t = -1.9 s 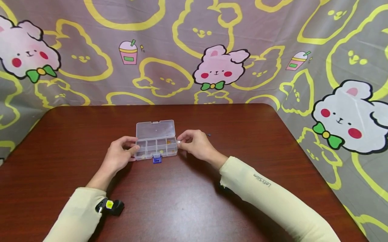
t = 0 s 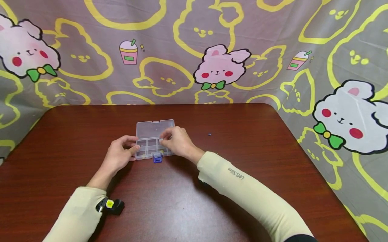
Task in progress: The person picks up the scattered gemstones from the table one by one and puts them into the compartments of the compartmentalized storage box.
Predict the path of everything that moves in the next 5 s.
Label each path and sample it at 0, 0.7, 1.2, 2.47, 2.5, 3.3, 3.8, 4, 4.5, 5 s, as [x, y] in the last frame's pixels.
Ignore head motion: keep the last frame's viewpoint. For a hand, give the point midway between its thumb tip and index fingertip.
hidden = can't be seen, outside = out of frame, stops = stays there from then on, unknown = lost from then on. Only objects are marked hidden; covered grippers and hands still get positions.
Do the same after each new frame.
right hand: [159, 140] [164, 141] [170, 141] [205, 153] [205, 153] [217, 156] stops

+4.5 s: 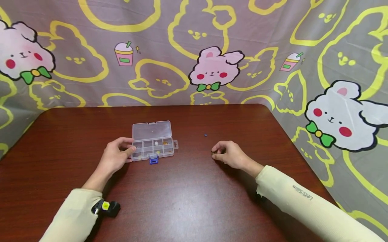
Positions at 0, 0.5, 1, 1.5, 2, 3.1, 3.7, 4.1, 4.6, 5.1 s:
small dark gemstone: [213, 153] [213, 152] [214, 153] [214, 153] [213, 152] [194, 147] [183, 144] hidden hidden hidden
right hand: [213, 155] [213, 155] [213, 155] [214, 156] [213, 154] [194, 150] [183, 147] [175, 145] [164, 143] [155, 143]

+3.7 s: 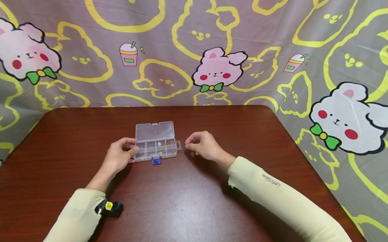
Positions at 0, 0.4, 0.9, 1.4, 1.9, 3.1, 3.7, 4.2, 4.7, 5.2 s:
right hand: [186, 147] [177, 145] [166, 143] [158, 143] [150, 142] [151, 143] [162, 140] [179, 140] [198, 139] [208, 137]

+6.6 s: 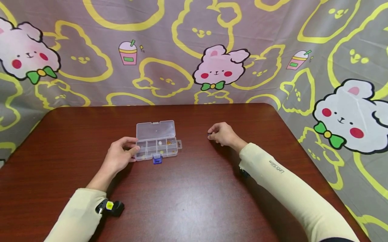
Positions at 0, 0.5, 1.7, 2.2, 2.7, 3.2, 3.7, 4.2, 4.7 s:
right hand: [208, 136] [208, 136] [205, 136] [190, 135] [169, 138] [156, 140] [146, 142] [139, 142] [138, 143]

